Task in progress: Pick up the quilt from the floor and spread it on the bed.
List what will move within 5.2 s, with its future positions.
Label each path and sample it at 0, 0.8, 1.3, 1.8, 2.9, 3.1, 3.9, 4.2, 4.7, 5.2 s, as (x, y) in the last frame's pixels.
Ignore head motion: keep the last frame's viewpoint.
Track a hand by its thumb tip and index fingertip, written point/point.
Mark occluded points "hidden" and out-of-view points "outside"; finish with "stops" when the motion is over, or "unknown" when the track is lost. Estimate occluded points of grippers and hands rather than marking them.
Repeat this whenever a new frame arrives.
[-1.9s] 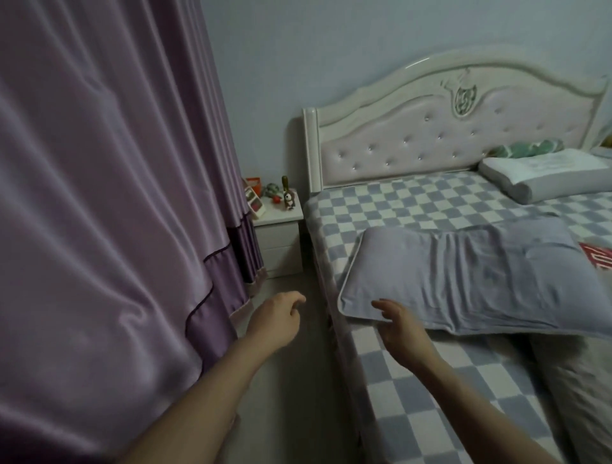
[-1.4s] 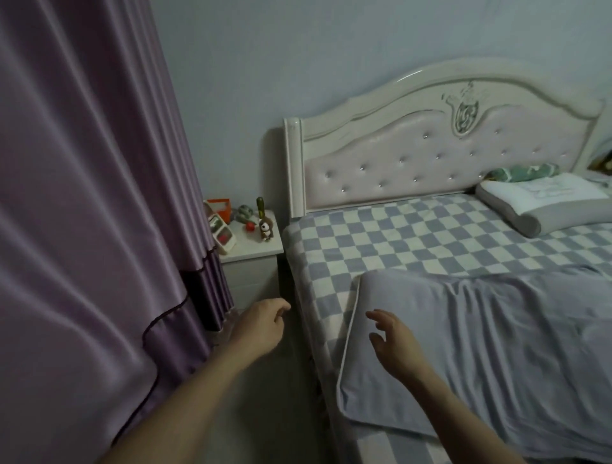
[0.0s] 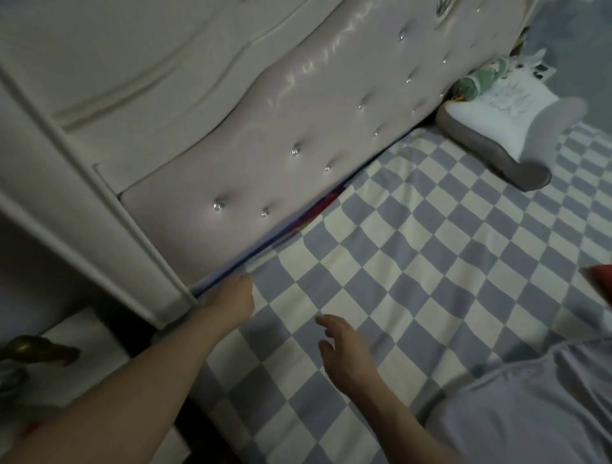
checkered bed sheet: (430, 277) (430, 279) (423, 278) (412, 282) (354, 321) (358, 312) (428, 262) stops
left hand: (244, 287)/(247, 282) (271, 288)/(269, 281) (242, 290)/(250, 282) (223, 283)/(236, 279) (155, 348)/(155, 332) (163, 331)/(160, 329) (159, 358)/(159, 354) (339, 299)/(342, 293) (353, 246)/(345, 227) (337, 250)/(328, 230)
right hand: (321, 335)/(313, 311) (288, 250)/(286, 251) (278, 243)/(292, 244) (269, 252)/(264, 247) (204, 356)/(209, 323) (198, 363)/(202, 338) (236, 346)/(228, 333) (437, 329)/(457, 324) (475, 274)/(488, 266) (339, 229)/(337, 219)

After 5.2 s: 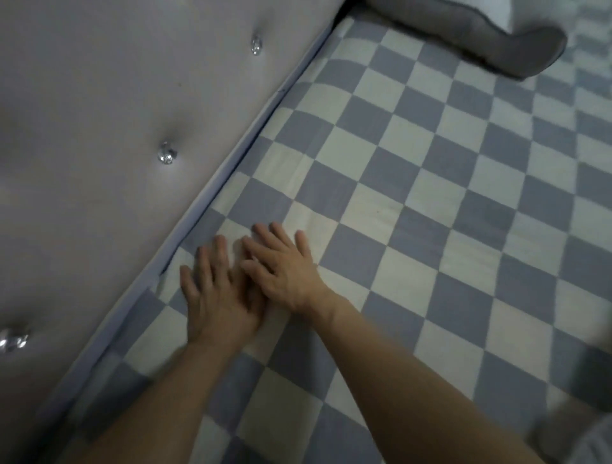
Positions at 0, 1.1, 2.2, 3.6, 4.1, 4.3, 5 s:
lavender and white patterned pillow: (591, 448) (591, 448) outside (408, 269) (362, 265) (330, 283) (342, 217)
left hand: (259, 286)/(237, 250) outside unknown
right hand: (244, 258)/(241, 232) outside unknown

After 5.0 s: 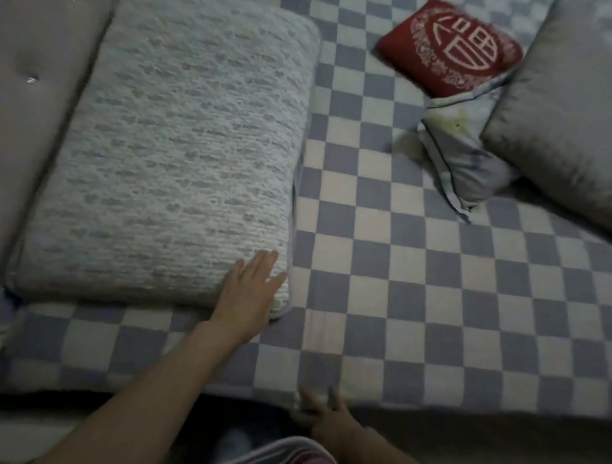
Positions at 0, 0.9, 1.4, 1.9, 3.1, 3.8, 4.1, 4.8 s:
beige quilted pillow: (564, 115) (564, 115) (564, 115) (594, 153) (535, 278) (503, 275) (560, 281) (498, 277)
left hand: (254, 312)/(269, 285) (508, 204)/(514, 193) (563, 143)/(563, 134) (522, 156)/(544, 113) (551, 236)/(538, 218) (555, 295)/(555, 273) outside/(601, 257) (539, 253)/(508, 225)
right hand: (306, 426)/(301, 431) (585, 277)/(563, 257) outside (574, 206)/(590, 179) outside outside outside outside

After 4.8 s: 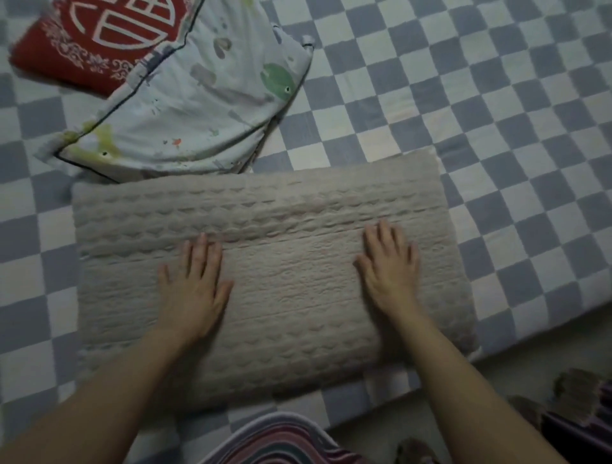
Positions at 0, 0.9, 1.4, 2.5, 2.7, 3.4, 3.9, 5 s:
beige quilted pillow: (273, 282) (280, 282) (172, 316) outside outside outside stops
small animal-print pillow: (206, 100) (206, 100) (206, 100) (206, 100) (206, 100) (206, 100) (228, 123) (248, 227)
left hand: (233, 276)/(218, 242) (111, 272)/(93, 280) outside outside outside outside (53, 280)/(45, 258) (121, 265)/(113, 244)
right hand: (359, 253)/(370, 222) (406, 242)/(444, 240) (270, 233)/(334, 203) outside outside (102, 273)/(134, 249) (189, 236)/(187, 238) (277, 251)/(277, 263)

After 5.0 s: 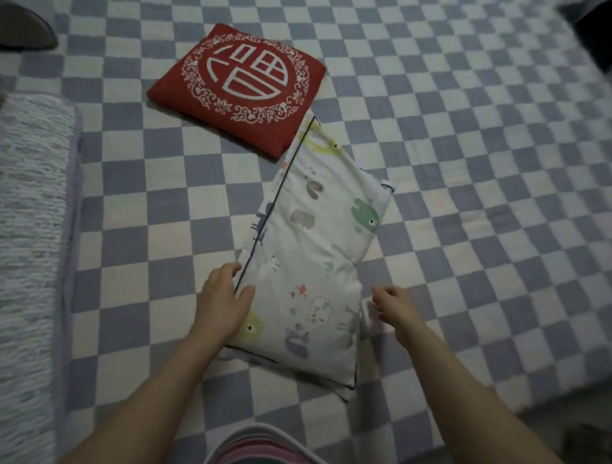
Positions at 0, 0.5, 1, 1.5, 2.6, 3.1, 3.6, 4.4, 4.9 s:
small animal-print pillow: (306, 258) (302, 269) (275, 275) (278, 280) (230, 280) outside outside outside outside
left hand: (250, 283)/(238, 263) (233, 307)/(224, 295) (253, 264)/(233, 245) (250, 286)/(227, 262) (38, 361)/(23, 370) outside outside outside (139, 285)/(112, 269)
right hand: (370, 286)/(375, 297) (381, 202)/(393, 188) (264, 265)/(260, 251) (292, 218)/(291, 193) (278, 176)/(310, 181) outside outside (139, 215)/(152, 194) (170, 256)/(171, 229)

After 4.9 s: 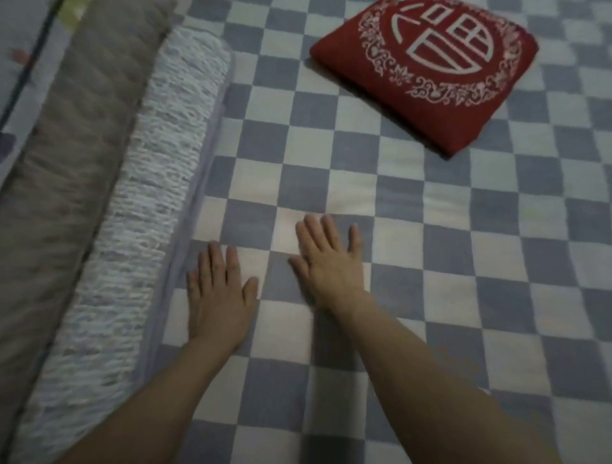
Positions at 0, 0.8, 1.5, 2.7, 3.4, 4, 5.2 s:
red cushion with white emblem: (430, 57) (430, 57) (430, 57) (430, 57) (432, 56) (377, 214) outside
left hand: (254, 276)/(227, 247) outside (600, 353)/(589, 318) outside (417, 127)/(421, 124) (299, 299)/(295, 298) unknown
right hand: (295, 250)/(302, 216) outside outside (593, 282)/(585, 254) (439, 247)/(470, 199) (490, 248)/(515, 220) outside

